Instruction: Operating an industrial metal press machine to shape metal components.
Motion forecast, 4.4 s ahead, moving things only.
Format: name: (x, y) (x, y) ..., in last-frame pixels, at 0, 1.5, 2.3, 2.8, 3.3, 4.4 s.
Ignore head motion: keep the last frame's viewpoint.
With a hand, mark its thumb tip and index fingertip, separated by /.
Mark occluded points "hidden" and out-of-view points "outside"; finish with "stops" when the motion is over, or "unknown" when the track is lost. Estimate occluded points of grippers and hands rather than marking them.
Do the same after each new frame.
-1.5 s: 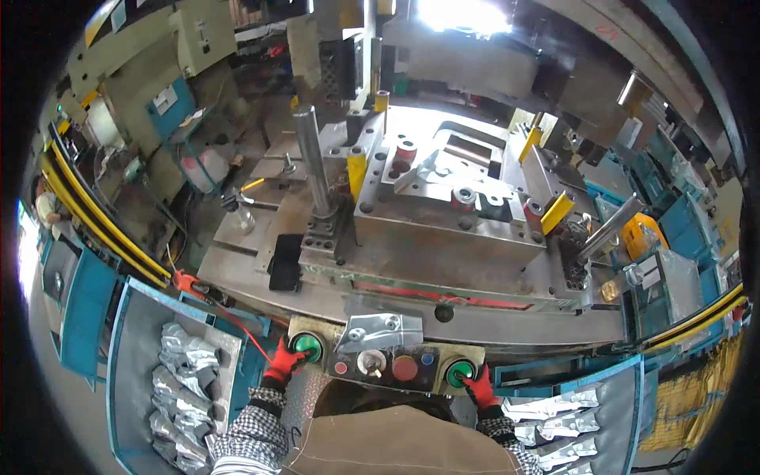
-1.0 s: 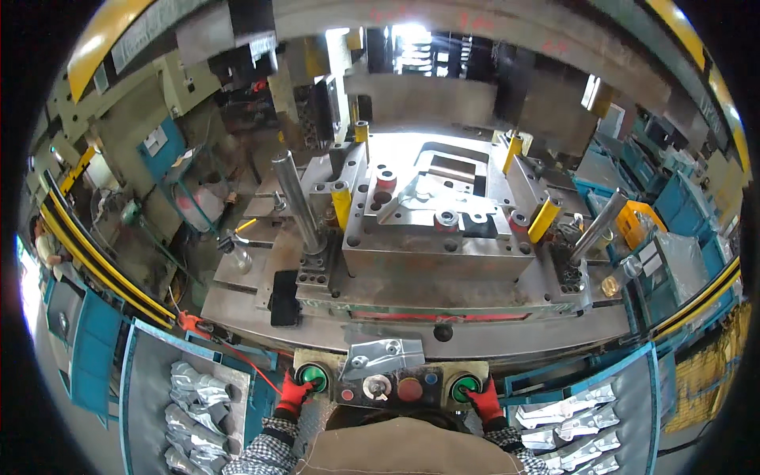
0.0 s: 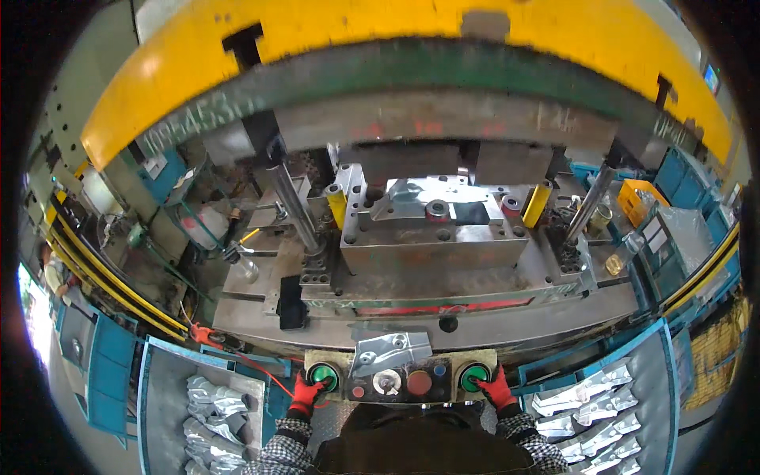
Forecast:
stamped silver metal bracket: (427, 194) (416, 176) (391, 346) (388, 350) stops
stamped silver metal bracket: hidden hidden (588, 250) (587, 257) (597, 264) (445, 186)
left hand: (323, 380)/(307, 365) (401, 162)/(389, 136) (357, 364)/(348, 346) (353, 372)/(331, 360) (356, 365)/(347, 347) (286, 402)/(269, 390)
right hand: (471, 381)/(489, 359) (595, 319)/(607, 311) (585, 267)/(585, 266) (587, 267)/(587, 263) (607, 292)/(609, 284) (483, 180)/(474, 178)

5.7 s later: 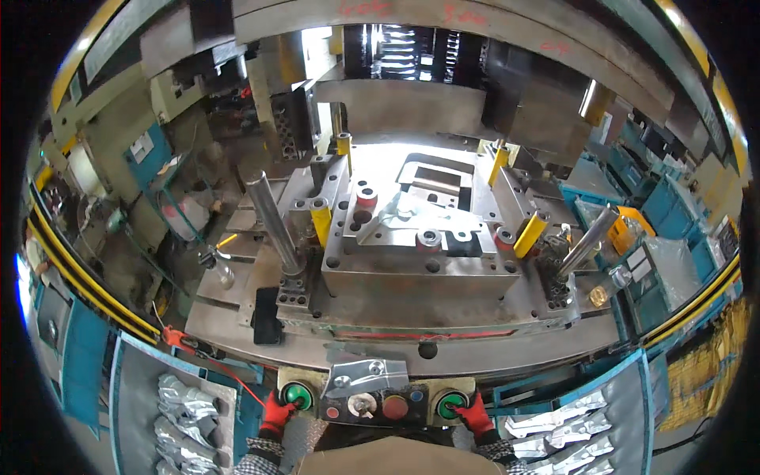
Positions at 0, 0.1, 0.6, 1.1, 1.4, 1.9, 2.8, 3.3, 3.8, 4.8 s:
stamped silver metal bracket: (422, 218) (422, 218) (422, 218) (422, 218) (422, 218) (401, 212) (347, 331) (377, 362) (369, 373) (366, 377)
stamped silver metal bracket: hidden hidden hidden hidden hidden (569, 288) (562, 278) (574, 276) (607, 315) (427, 219)
left hand: (294, 400)/(274, 380) (296, 401)/(275, 383) (296, 399)/(282, 381) (291, 396)/(279, 378) (284, 392)/(281, 380) (379, 218)/(368, 190) (255, 352)/(247, 323) (344, 379)/(333, 362) (336, 386)/(320, 368) (257, 423)/(246, 413)
right hand: (448, 407)/(469, 382) (447, 407)/(469, 383) (449, 403)/(465, 381) (450, 402)/(467, 381) (447, 403)/(466, 381) (476, 402)/(482, 387) (561, 300)/(568, 293) (577, 290)/(585, 284) (607, 351)/(605, 343) (454, 216)/(450, 210)

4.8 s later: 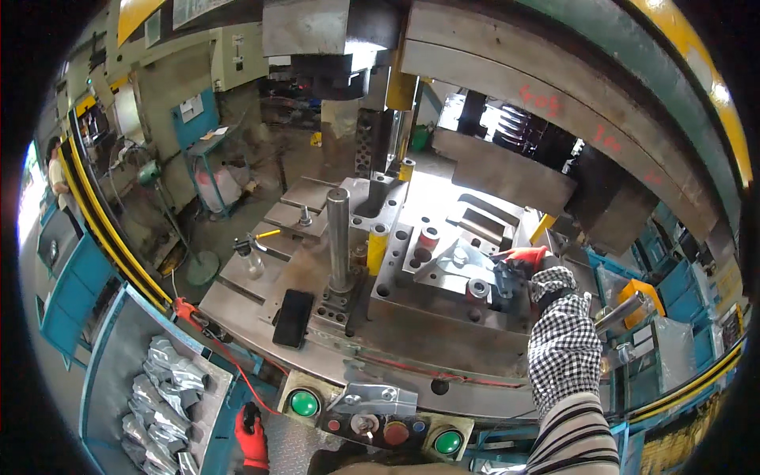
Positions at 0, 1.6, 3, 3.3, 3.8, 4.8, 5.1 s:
stamped silver metal bracket: (469, 265) (458, 263) (449, 253) (464, 247) (349, 366) (377, 396) (376, 396)
left hand: (256, 418)/(246, 406) (294, 406)/(282, 390) (446, 254)/(447, 232) (459, 233)/(455, 212) (302, 339)/(306, 315) (345, 406)/(326, 383) (349, 400)/(335, 380)
right hand: (497, 269)/(493, 263) (444, 437)/(461, 420) (464, 448)/(480, 439) (502, 449)/(514, 441) (569, 375)/(585, 369) (562, 371)/(568, 369) (571, 364)/(580, 358)

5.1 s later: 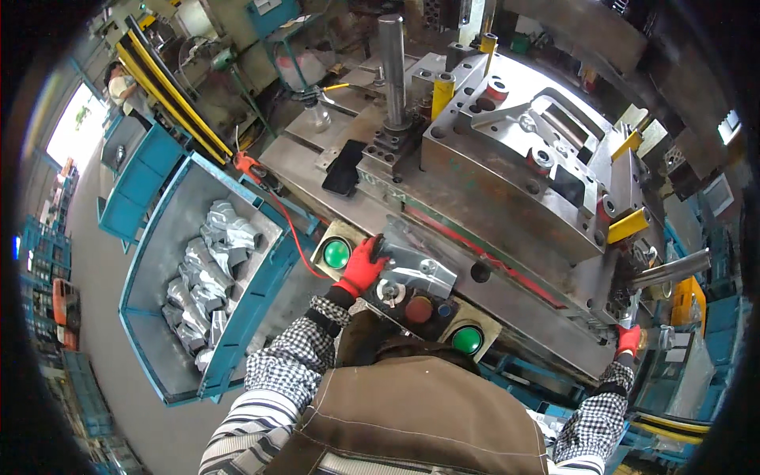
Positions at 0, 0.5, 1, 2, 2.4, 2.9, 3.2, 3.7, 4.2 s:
stamped silver metal bracket: (631, 309) (622, 354) (599, 303) (540, 138) stops
left hand: (386, 258)/(379, 234) (383, 252)/(381, 233) (386, 253)/(384, 232) (315, 266)/(302, 247) (339, 258)/(322, 234) (338, 257)/(324, 232) (339, 257)/(326, 232) (336, 256)/(321, 232) (355, 208)/(357, 194)
right hand: (621, 325)/(632, 325) (612, 394)/(612, 387) (613, 344)/(621, 324) (579, 151)/(591, 125) (500, 361)/(514, 334) (465, 344)/(495, 327) stops

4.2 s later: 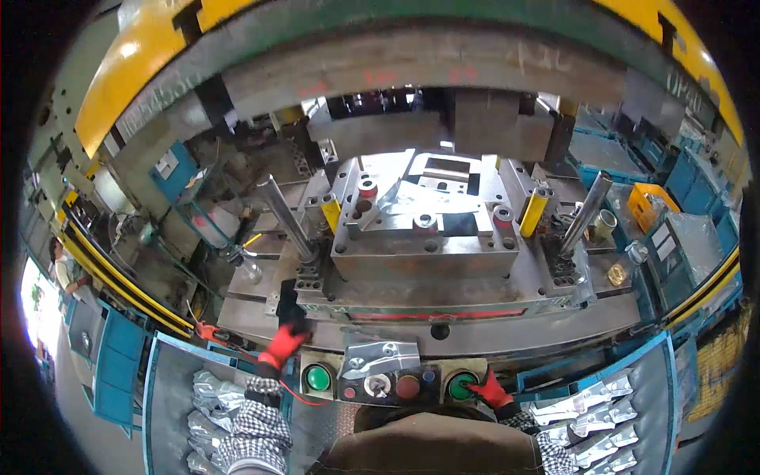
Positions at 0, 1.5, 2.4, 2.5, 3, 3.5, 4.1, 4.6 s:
stamped silver metal bracket: (418, 199) (373, 362) (385, 357) (390, 355) (384, 353) (382, 357) stops
stamped silver metal bracket: (582, 268) (583, 267) (592, 282) (610, 294) (524, 248) (430, 195) (415, 202) (415, 202)
left hand: (307, 337)/(302, 325) (328, 370)/(327, 347) (354, 368)/(330, 348) (358, 365)/(338, 345) (349, 363)/(336, 344) (349, 365)/(337, 345) (348, 367)/(331, 347) (314, 378)/(295, 364)
right hand: (462, 385)/(473, 362) (582, 285)/(584, 283) (599, 319)/(598, 309) (610, 342)/(614, 327) (564, 268)/(560, 246) (472, 188)/(465, 187) (459, 252)/(454, 227) (466, 384)/(475, 363)

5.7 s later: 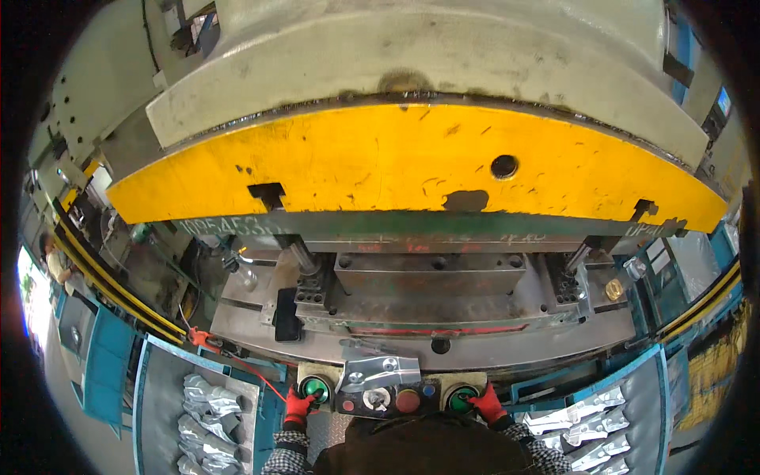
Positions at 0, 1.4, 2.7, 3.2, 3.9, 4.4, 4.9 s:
stamped silver metal bracket: hidden (430, 203) (376, 365) (380, 372) stops
stamped silver metal bracket: hidden (577, 286) (587, 296) (577, 303) (429, 214) (421, 220) (421, 220)
left hand: (314, 394)/(296, 379) (385, 190)/(380, 163) (347, 386)/(329, 370) (352, 379)/(334, 360) (317, 391)/(300, 377) (291, 403)/(273, 389) (310, 396)/(292, 381)
right hand: (461, 396)/(472, 377) (571, 343)/(583, 333) (600, 327)/(600, 318) (596, 324)/(601, 303) (470, 208)/(463, 205) (476, 285)/(470, 261) (459, 403)/(476, 379)

